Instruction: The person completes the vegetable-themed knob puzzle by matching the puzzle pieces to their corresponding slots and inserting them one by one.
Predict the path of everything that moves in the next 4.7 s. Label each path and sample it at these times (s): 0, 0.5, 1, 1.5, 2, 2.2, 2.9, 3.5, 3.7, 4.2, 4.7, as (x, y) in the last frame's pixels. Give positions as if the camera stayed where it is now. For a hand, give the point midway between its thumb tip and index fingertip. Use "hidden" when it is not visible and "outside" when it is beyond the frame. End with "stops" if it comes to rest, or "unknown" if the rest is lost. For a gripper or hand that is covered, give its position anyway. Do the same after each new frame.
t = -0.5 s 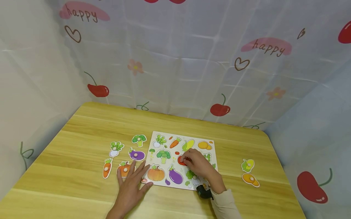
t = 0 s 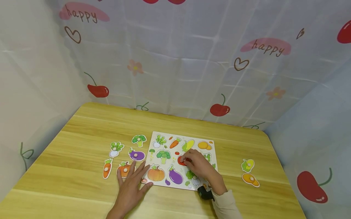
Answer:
yellow-green corn puzzle piece: (248, 165) (248, 165) (248, 165) (248, 165) (248, 165) (248, 165) (247, 165) (246, 165) (245, 164) (241, 159) (231, 155)
right hand: (184, 162) (188, 160) (204, 155) (229, 153) (247, 158) (250, 161) (250, 164) (248, 164) (248, 163) (243, 159) (234, 154)

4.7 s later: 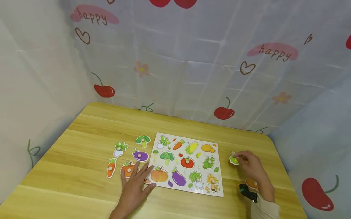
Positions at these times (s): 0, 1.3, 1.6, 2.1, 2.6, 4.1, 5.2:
yellow-green corn puzzle piece: (235, 159) (210, 153) (208, 153) (202, 152) (198, 151) (191, 147) (191, 147)
right hand: (238, 158) (212, 152) (210, 152) (203, 151) (200, 150) (191, 148) (204, 150)

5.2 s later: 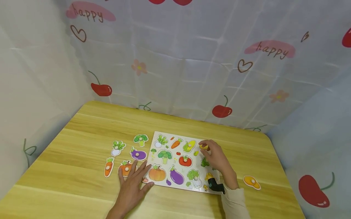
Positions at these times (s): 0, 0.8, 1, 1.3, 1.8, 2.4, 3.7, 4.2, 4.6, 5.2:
yellow-orange potato puzzle piece: (252, 182) hidden hidden hidden (251, 182) (251, 181) (243, 171) (232, 162) (226, 158) (215, 152)
right hand: (202, 148) (232, 165) (236, 169) (241, 171) (249, 179) (253, 183) (243, 171) (233, 162) (226, 158) (216, 152)

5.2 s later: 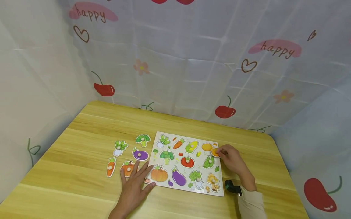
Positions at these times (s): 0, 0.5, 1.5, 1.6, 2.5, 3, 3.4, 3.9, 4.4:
yellow-orange potato puzzle piece: (218, 153) (209, 148) stops
right hand: (219, 154) (212, 148) (209, 147) (209, 148) (224, 162) (223, 175) (220, 176) stops

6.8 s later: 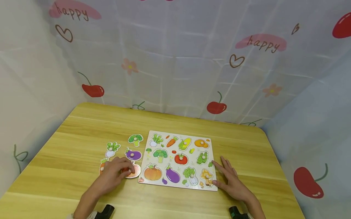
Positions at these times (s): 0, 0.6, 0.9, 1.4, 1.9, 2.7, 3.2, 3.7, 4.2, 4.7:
orange pumpkin puzzle piece: (132, 170) (140, 171) (147, 170) (152, 172) stops
left hand: (134, 174) (143, 174) (150, 174) (154, 175) (156, 176) (155, 173) (141, 160) (135, 156) stops

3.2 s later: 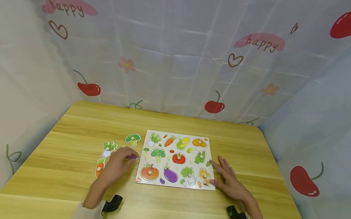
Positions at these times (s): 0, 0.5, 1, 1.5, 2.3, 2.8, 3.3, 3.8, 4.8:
purple eggplant puzzle piece: (131, 156) (131, 156) (131, 156) (132, 155) (132, 155) (138, 156) (145, 159) (155, 166) (169, 174)
left hand: (139, 160) (133, 156) (132, 156) (133, 156) (135, 156) (139, 158) (148, 161) (158, 167) (170, 175)

